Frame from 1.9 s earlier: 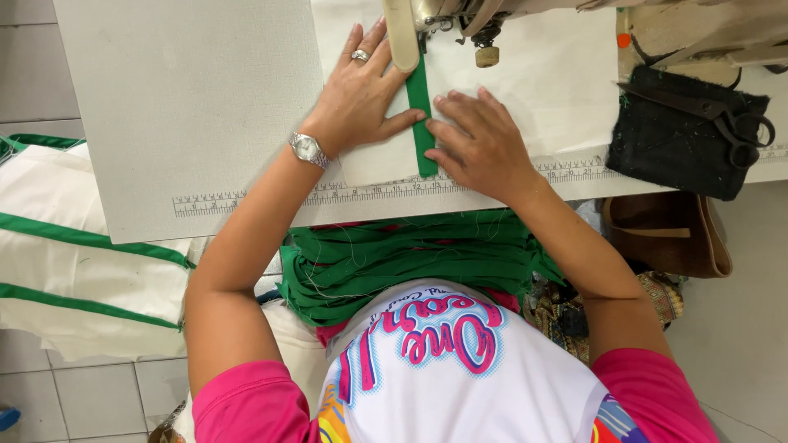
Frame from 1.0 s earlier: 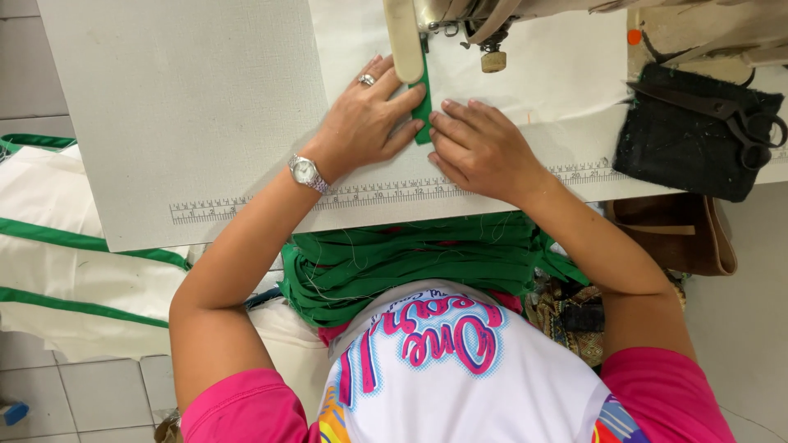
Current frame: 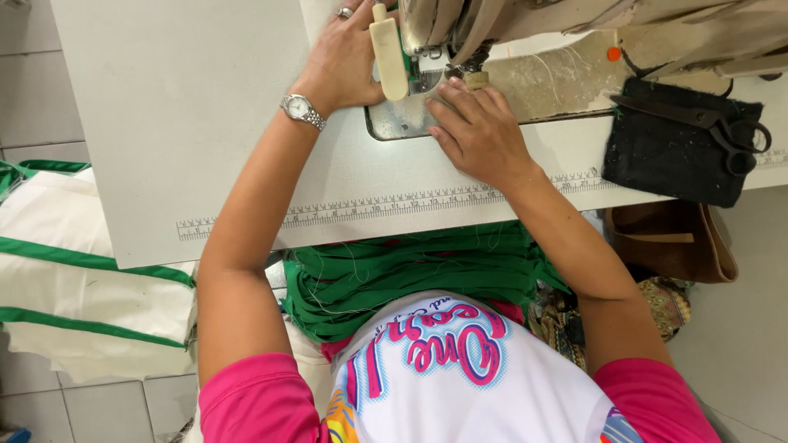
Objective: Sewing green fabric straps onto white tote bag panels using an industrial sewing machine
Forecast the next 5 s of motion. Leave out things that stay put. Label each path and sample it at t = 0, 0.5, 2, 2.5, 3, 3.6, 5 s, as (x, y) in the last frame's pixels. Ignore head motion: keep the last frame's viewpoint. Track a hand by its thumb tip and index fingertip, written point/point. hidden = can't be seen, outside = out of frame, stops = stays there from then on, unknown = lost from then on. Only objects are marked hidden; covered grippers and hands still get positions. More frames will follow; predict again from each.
white fabric tote panel: (456, 27) (360, 42) (330, 159) (375, 177) (411, 198) (401, 177) (402, 169)
green fabric strap: (412, 62) outside (386, 232) (433, 241) (483, 255) (458, 273) (433, 342)
left hand: (402, 74)/(402, 25) outside (413, 144)/(424, 102) (442, 150)/(445, 105) (480, 181)/(474, 145) (428, 312)/(417, 287) outside

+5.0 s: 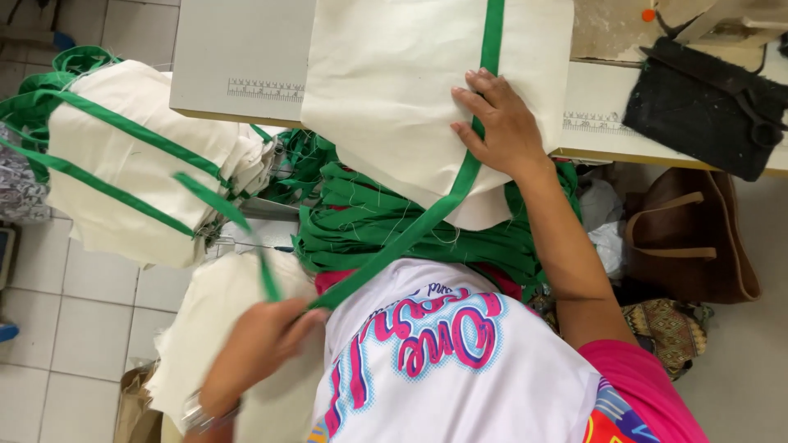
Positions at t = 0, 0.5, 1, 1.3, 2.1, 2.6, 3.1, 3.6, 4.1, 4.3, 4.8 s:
white fabric tote panel: (433, 86) (432, 79) (437, 99) (440, 94) (438, 98) (443, 93) (443, 93) (443, 93) (443, 93) (443, 93) (449, 89)
green fabric strap: (425, 224) (345, 241) (363, 229) (443, 218) (347, 211) (397, 195) (402, 187) (437, 196) (416, 182) stops
right hand: (456, 122)/(456, 90) (453, 117)/(451, 85) (461, 120)/(461, 88) (460, 118)/(462, 86) (463, 115)/(463, 81) (373, 205)/(367, 148) (463, 222)/(460, 225) (376, 115)/(397, 50) (390, 58)/(377, 28) (395, 55)/(379, 30) (388, 51)/(380, 33)

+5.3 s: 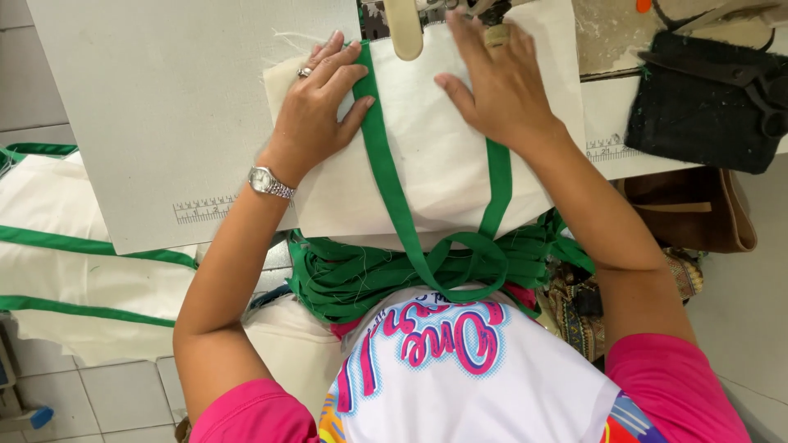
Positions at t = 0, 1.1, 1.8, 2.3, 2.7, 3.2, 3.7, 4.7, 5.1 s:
white fabric tote panel: (425, 129) (432, 135) (466, 133) (481, 121) (482, 120) (471, 114) (475, 113) (472, 121) (471, 121)
green fabric strap: (449, 293) (450, 292) (460, 288) (483, 283) (491, 282) (488, 276) (489, 280) (484, 277) (478, 272)
black metal scissors: (739, 76) (739, 76) (739, 76) (739, 76) (739, 76) (739, 76) (739, 76) (533, 19) (558, 49)
left hand: (370, 95)/(363, 75) (373, 107)/(366, 88) (399, 89)/(400, 66) (420, 77)/(418, 45) (421, 75)/(422, 50) (416, 70)/(411, 42) (418, 71)/(415, 35) (460, 90)/(472, 64) (460, 91)/(474, 64)
right hand: (438, 74)/(451, 14) (436, 40)/(434, 18) (425, 107)/(427, 69) (447, 93)/(446, 52) (454, 92)/(449, 50) (753, 10)/(757, 10) (730, 49)/(772, 6) (520, 33)/(537, 24) (481, 28)/(529, 48)

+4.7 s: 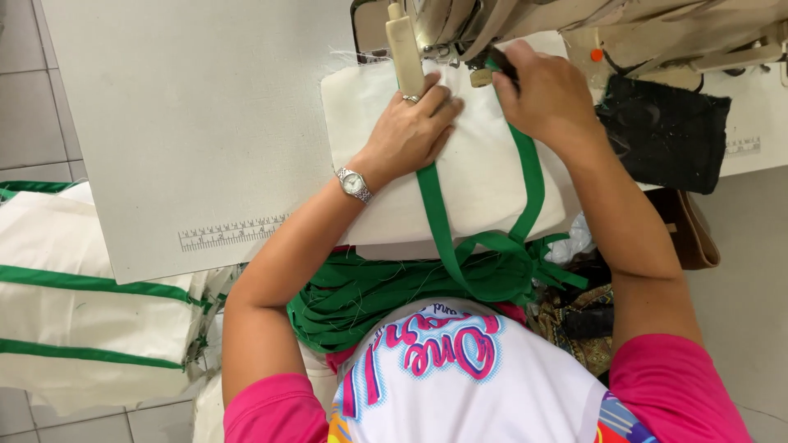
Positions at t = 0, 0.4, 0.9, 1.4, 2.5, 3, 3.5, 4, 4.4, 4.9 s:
white fabric tote panel: (458, 154) (455, 151) (459, 153) (462, 151) (473, 220) (475, 218) (480, 191) (467, 149) (460, 136) (460, 118)
green fabric strap: (480, 293) (474, 288) (473, 286) (475, 291) (483, 335) (492, 334) (494, 331) (494, 321) (482, 293) (472, 237)
black metal scissors: (507, 68) (528, 89) (525, 85) (596, 90) hidden hidden (665, 124) stops
left hand: (449, 125)/(459, 102) (449, 125)/(460, 103) (450, 126)/(460, 101) (449, 117)/(440, 113) (431, 257)/(429, 246) (439, 266)/(450, 248) (434, 264)/(448, 246) (432, 200)/(418, 160) (423, 155)/(409, 114) (410, 94)/(394, 71)
right hand: (498, 77)/(512, 71) (463, 74)/(505, 91) (463, 76)/(498, 90) (565, 66)/(575, 65) (466, 213)/(458, 189) (464, 216)/(458, 191) (458, 242)/(442, 231) (446, 249)/(441, 235) (434, 216)/(431, 189) (426, 159)/(425, 135)

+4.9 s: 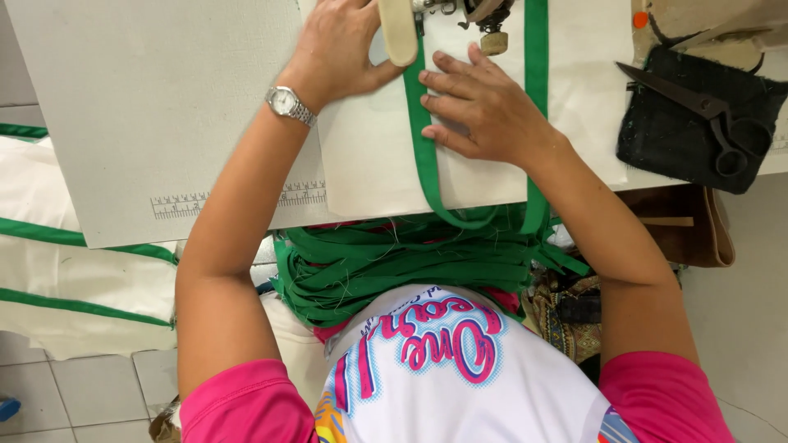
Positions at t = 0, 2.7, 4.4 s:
white fabric tote panel: (468, 86) (479, 117) (473, 116)
left hand: (412, 52)/(394, 22) (422, 192)/(428, 176) (415, 191)/(424, 178)
right hand: (424, 132)/(425, 103) (563, 76)/(560, 82) (632, 91)/(620, 85)

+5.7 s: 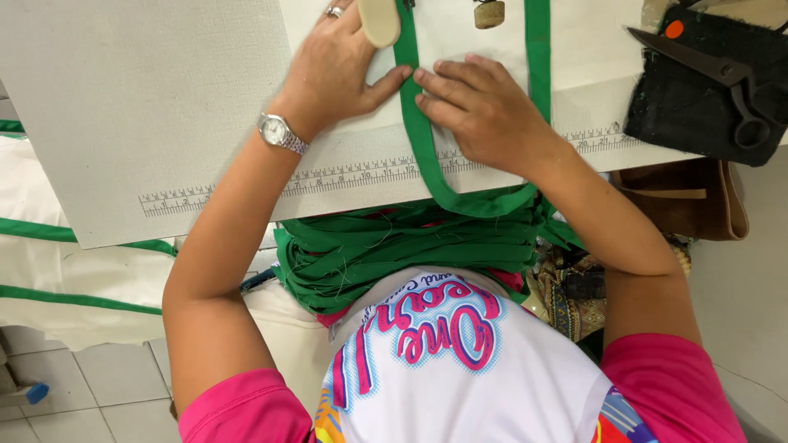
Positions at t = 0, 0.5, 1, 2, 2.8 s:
white fabric tote panel: (462, 37) (457, 9) (454, 7) (269, 59) (266, 62)
green fabric strap: (480, 206) (484, 201) (488, 191) (274, 34) (265, 33)
right hand: (438, 110)/(420, 99) (440, 49)/(418, 45) (449, 63)/(419, 38) (433, 47)/outside (421, 72)/(435, 14)

